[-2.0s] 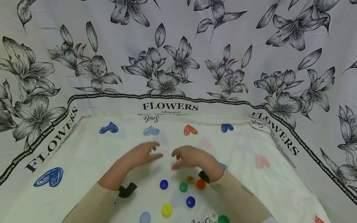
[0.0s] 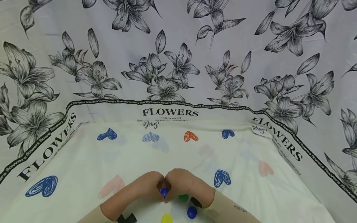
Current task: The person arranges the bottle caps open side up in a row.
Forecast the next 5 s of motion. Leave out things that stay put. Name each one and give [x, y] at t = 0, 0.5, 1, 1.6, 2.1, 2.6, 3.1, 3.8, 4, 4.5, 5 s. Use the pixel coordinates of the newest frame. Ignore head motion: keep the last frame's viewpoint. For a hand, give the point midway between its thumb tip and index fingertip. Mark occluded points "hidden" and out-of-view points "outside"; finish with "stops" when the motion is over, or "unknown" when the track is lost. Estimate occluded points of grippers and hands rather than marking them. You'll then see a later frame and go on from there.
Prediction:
dark blue bottle cap: [164, 192] [165, 183] [166, 173] [170, 167] [171, 167] [170, 165] stops
small green bottle cap: [184, 198] [184, 198] [184, 198] [184, 198] [184, 198] [184, 198] [184, 198] [183, 195] [183, 195] [186, 181] [182, 164]
left hand: [158, 196] [161, 188] [161, 172] [162, 170] [163, 170] [163, 169] [170, 166] [176, 197] [175, 197] [179, 184] [176, 165]
right hand: [163, 199] [163, 189] [163, 175] [169, 166] [170, 166] [169, 166] [179, 166] [183, 198] [182, 197] [183, 184] [179, 169]

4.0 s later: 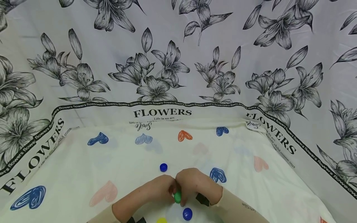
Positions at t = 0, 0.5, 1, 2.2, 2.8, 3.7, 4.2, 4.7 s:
small green bottle cap: [177, 197] [180, 182] [175, 165] stops
small amber bottle cap: [186, 189] [186, 189] [186, 189] [186, 189] [186, 189] [187, 188] [186, 181] [185, 171]
left hand: [170, 199] [173, 185] [169, 167] [169, 173] [169, 176] [182, 191] [182, 185] [179, 171]
right hand: [177, 199] [178, 185] [173, 170] [173, 167] [175, 166] [185, 192] [184, 185] [181, 171]

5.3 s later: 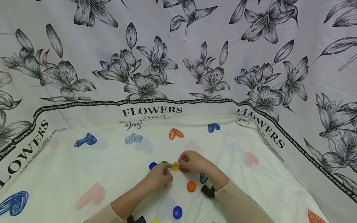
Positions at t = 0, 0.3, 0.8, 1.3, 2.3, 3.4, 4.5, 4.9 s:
orange bottle cap: [191, 186] [191, 186] [191, 186] [191, 186] [188, 167] [186, 161] stops
left hand: [169, 174] [169, 176] [170, 178] [184, 189] [183, 173] [181, 168] [174, 190] [173, 213]
right hand: [175, 166] [174, 165] [177, 165] [190, 190] [185, 172] [184, 161] [182, 193] [179, 213]

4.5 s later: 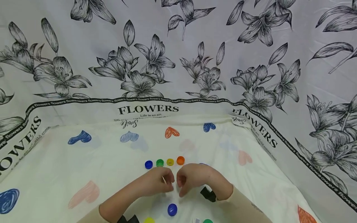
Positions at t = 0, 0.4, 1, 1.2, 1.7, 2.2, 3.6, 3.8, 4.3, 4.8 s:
dark blue bottle cap: [172, 209] [172, 209] [170, 197] [162, 181] [144, 161] [140, 162] [138, 167] stops
left hand: [169, 188] [167, 210] [165, 202] [158, 188] [140, 166] [134, 166] [131, 169] [130, 169] [142, 197] outside
right hand: [177, 191] [174, 210] [167, 202] [158, 188] [141, 165] [136, 163] [141, 162] [141, 161] [152, 182] outside

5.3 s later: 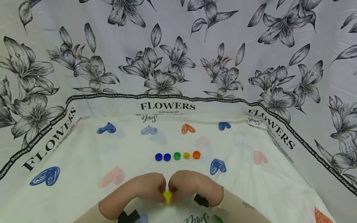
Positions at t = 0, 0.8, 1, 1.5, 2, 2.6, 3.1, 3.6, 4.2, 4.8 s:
bright yellow bottle cap: [167, 196] [162, 167] [162, 166] [159, 166] stops
pale blue bottle cap: [143, 218] [143, 218] [143, 218] [143, 218] [143, 218] [143, 218] [143, 218] [150, 215] [157, 195] [171, 169]
left hand: [158, 201] [156, 173] [154, 173] [151, 168] [150, 166] [149, 172] [137, 210] [138, 219] [150, 201] [162, 178]
right hand: [167, 199] [161, 172] [162, 170] [161, 174] [158, 173] [159, 172] [151, 204] [154, 216] [158, 198] [170, 171]

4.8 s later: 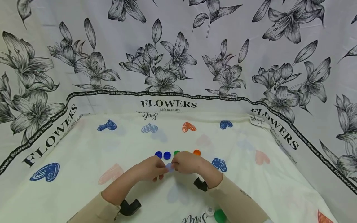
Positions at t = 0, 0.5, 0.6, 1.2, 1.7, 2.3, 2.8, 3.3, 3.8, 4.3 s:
white bottle cap: [210, 211] [210, 211] [210, 211] [210, 211] [210, 211] [210, 211] [206, 203] [197, 194] [187, 177] [182, 169]
left hand: [161, 176] [159, 175] [159, 175] [157, 175] [179, 179] [202, 212] [204, 206] [195, 196] [184, 179] [175, 175]
right hand: [169, 170] [169, 170] [169, 170] [169, 168] [181, 170] [205, 201] [207, 192] [196, 198] [185, 181] [179, 171]

